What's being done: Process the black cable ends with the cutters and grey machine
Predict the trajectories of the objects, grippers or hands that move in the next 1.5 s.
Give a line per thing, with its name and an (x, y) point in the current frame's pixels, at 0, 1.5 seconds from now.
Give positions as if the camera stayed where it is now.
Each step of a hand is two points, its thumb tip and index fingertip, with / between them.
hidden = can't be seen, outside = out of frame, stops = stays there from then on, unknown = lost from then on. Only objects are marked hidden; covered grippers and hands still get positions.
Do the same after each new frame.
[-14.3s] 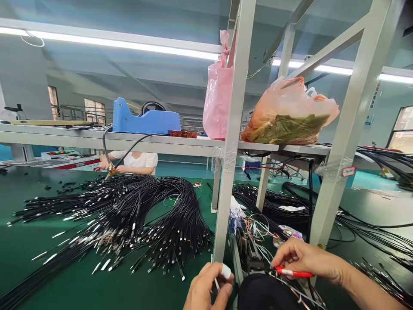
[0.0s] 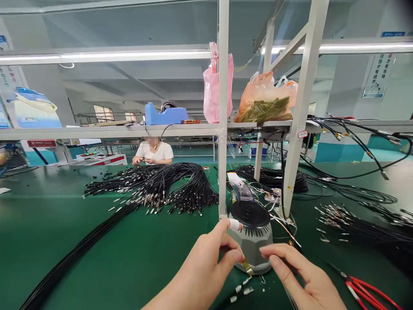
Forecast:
small piece of amber tape: (247, 268) (262, 267)
left hand: (240, 252)/(244, 233) outside/(254, 288)
right hand: (267, 261)/(257, 256) (261, 292)/(258, 269)

